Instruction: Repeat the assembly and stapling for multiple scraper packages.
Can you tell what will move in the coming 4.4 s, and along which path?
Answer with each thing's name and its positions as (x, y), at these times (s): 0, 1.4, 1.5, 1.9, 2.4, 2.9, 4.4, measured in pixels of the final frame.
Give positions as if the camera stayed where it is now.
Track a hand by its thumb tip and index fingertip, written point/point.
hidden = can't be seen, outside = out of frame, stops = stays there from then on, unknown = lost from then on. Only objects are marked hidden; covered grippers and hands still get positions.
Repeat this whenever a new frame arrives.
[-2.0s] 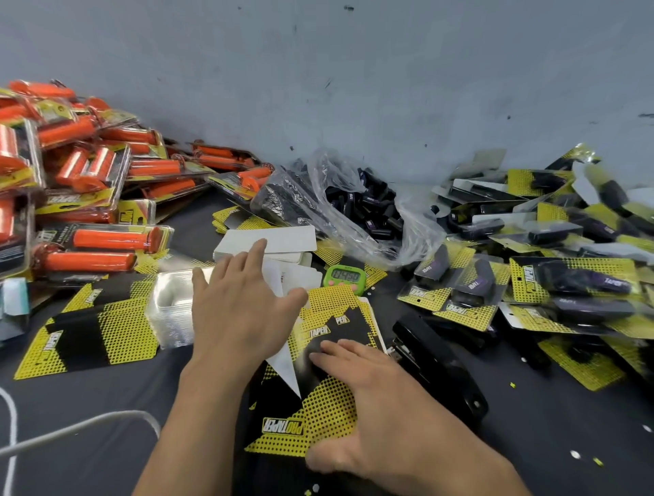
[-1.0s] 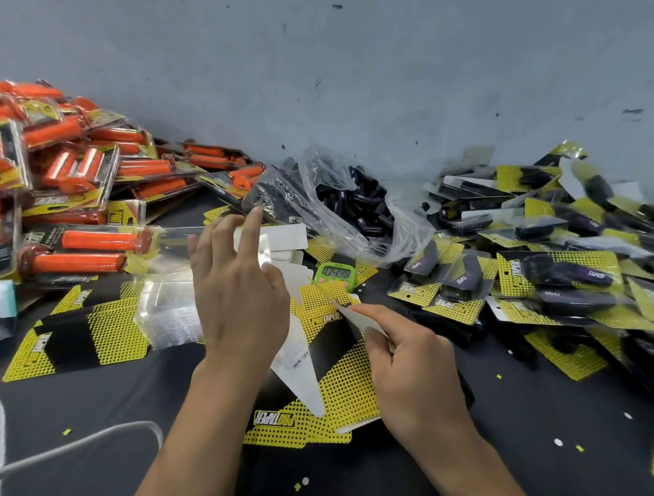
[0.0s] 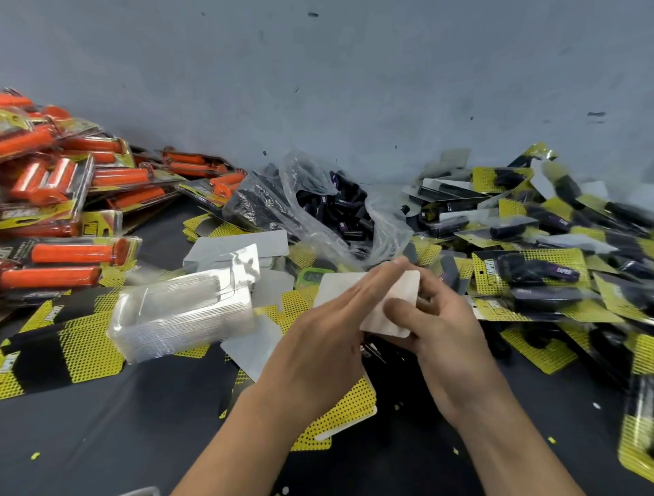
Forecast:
yellow and black backing card: (366, 300) (410, 283) (407, 283) (370, 302) (327, 356) (332, 375) (332, 375)
clear plastic blister: hidden (308, 275) (307, 273) (275, 263) (270, 271) (290, 282) (322, 299)
left hand: (346, 321)/(400, 253) (303, 290)/(301, 278) (302, 289)/(303, 277) (298, 268)/(281, 246) (286, 264)/(277, 236) (302, 285)/(288, 259) (322, 303)/(333, 272)
right hand: (384, 297)/(383, 269) (446, 311)/(431, 292) (441, 312)/(420, 293) (400, 327)/(368, 292) (312, 413)/(308, 364) (378, 239)/(354, 228) (384, 312)/(378, 312)

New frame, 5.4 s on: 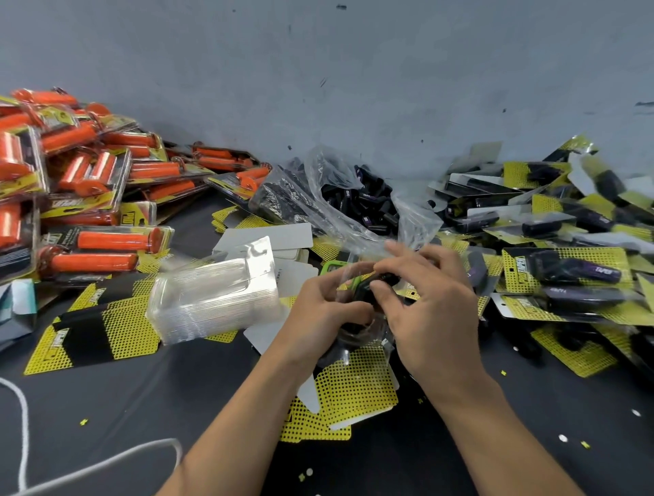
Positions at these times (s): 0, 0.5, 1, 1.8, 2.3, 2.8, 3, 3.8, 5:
yellow and black backing card: (353, 370) (353, 370) (353, 370) (353, 370) (353, 370) (353, 370) (353, 370) (352, 352) (383, 356)
clear plastic blister: (363, 317) (365, 308) (353, 305) (475, 296) (393, 307) (380, 301) (335, 300) (306, 278) (317, 272)
black angled part with purple label: (363, 291) (361, 291) (351, 281) (469, 294) (388, 297) (367, 289) (316, 265) (299, 259) (307, 257)
left hand: (372, 315)/(383, 267) (371, 296)/(382, 272) (362, 283)/(361, 258) (323, 262)/(360, 272) (385, 315)/(392, 269) (368, 317)/(381, 265) (327, 294)/(326, 266) (318, 282)/(310, 261) (328, 286)/(325, 267)
right hand: (376, 285)/(379, 263) (375, 281)/(384, 251) (363, 283)/(385, 232) (455, 262)/(442, 276) (377, 266)/(394, 276) (385, 267)/(393, 256) (374, 291)/(369, 278) (375, 399)/(339, 379) (364, 286)/(370, 311)

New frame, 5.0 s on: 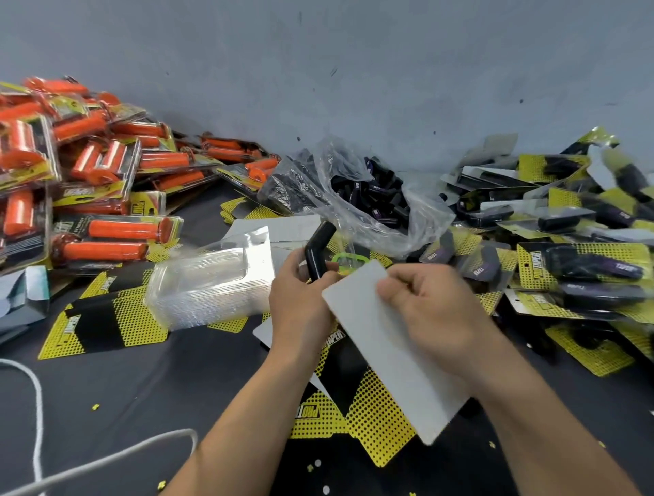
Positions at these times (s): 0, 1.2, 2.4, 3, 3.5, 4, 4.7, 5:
yellow and black backing card: (393, 350) (385, 352) (402, 348) (374, 326) (369, 303) (361, 293) (371, 260) (350, 278)
clear plastic blister: (327, 264) (338, 260) (367, 265) (361, 237) (357, 229) (364, 241) (374, 259) (350, 276)
black angled part with purple label: (317, 248) (327, 244) (359, 252) (355, 234) (361, 231) (357, 244) (353, 261) (350, 268)
left hand: (337, 278)/(335, 259) (353, 269)/(347, 249) (358, 307)/(365, 260) (340, 283)/(347, 266) (337, 251)/(338, 293) (326, 252)/(324, 243) (335, 245)/(363, 261) (351, 265)/(352, 270)
right hand: (375, 278)/(381, 304) (383, 279)/(381, 288) (399, 273)/(407, 295) (379, 295)/(369, 287) (364, 282)/(367, 307) (375, 295)/(393, 323) (374, 289)/(384, 303) (356, 339)/(350, 324)

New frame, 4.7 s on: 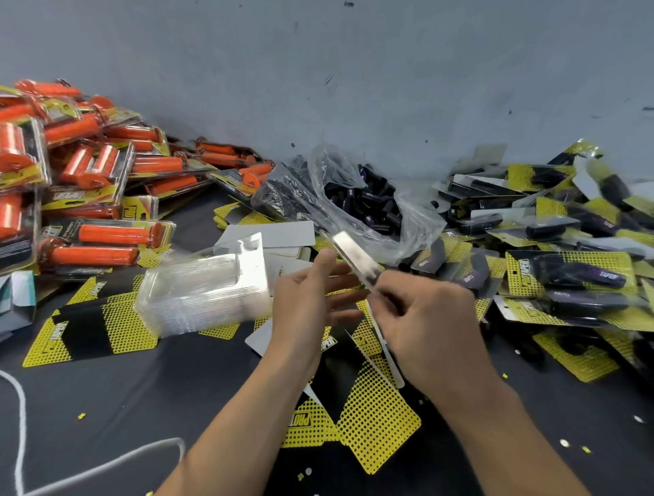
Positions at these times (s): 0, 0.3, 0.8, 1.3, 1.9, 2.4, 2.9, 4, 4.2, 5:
yellow and black backing card: (363, 268) (343, 285) (343, 275) (343, 277) (336, 273) (343, 265) (358, 267) (362, 270) (350, 275) (375, 281)
clear plastic blister: (366, 266) (342, 283) (341, 275) (342, 277) (334, 273) (341, 265) (356, 268) (359, 273) (349, 275) (374, 281)
black angled part with purple label: (345, 268) (343, 275) (339, 267) (339, 268) (331, 266) (339, 259) (353, 261) (358, 267) (348, 267) (370, 273)
black stapler: (432, 377) (432, 377) (432, 377) (432, 377) (404, 356) (406, 343) (405, 354) (413, 364) (411, 362) (438, 359)
left hand: (328, 252)/(355, 268) (343, 272)/(344, 277) (340, 278)/(343, 260) (335, 276)/(341, 265) (328, 273)/(332, 262) (337, 268)/(342, 253) (351, 274)/(355, 257) (356, 278)/(358, 262) (348, 274)/(348, 262) (369, 275)/(380, 266)
right hand: (366, 296)/(376, 310) (348, 346)/(342, 330) (371, 303)/(380, 313) (390, 289)/(391, 294) (378, 368)/(398, 346) (384, 360)/(384, 312) (380, 343)/(383, 317) (383, 324)/(389, 319) (384, 335)/(387, 320) (395, 315)/(404, 328)

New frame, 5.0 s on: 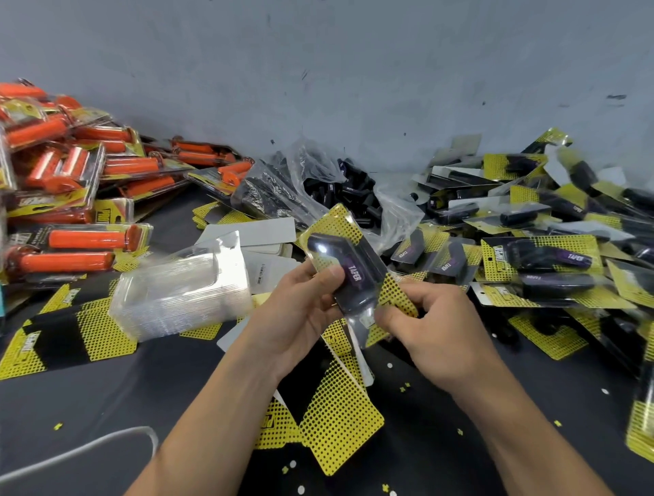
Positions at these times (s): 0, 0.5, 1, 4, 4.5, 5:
stack of clear plastic blisters: (181, 292) (181, 292) (181, 292) (184, 295) (190, 316) (182, 313)
yellow and black backing card: (356, 274) (495, 231) (495, 231) hidden hidden hidden
clear plastic blister: (355, 274) (496, 228) (496, 228) hidden hidden hidden
black angled part with purple label: (349, 266) (496, 228) (496, 228) hidden hidden hidden
stack of yellow and black cards: (319, 387) (319, 387) (317, 388) hidden hidden (343, 355)
left hand: (345, 267)/(357, 258) (308, 270)/(312, 261) (307, 303)/(311, 267) unknown
right hand: (374, 306)/(384, 317) (413, 274)/(411, 290) (321, 328)/(305, 299) (230, 267)/(233, 256) (221, 281)/(241, 265) (278, 221)/(273, 221)

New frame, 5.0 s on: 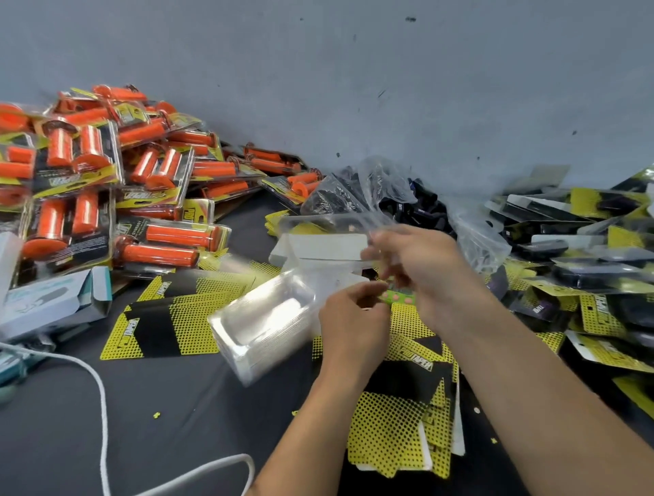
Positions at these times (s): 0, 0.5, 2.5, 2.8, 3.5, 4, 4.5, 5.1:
clear plastic blister: (332, 240) (407, 282) (424, 351) (424, 351) (424, 351) (424, 351) (424, 351) hidden
handful of black angled parts: hidden hidden hidden hidden (408, 220) (413, 215) (470, 174) (481, 252)
left hand: (388, 300)/(402, 285) (385, 262)/(404, 265) unknown
right hand: (373, 243)/(369, 243) (442, 260)/(466, 303) (461, 242)/(448, 241) (444, 231)/(448, 228) (399, 198)/(411, 198) (403, 179)/(396, 181) (468, 141)/(459, 135) (475, 234)/(477, 210)

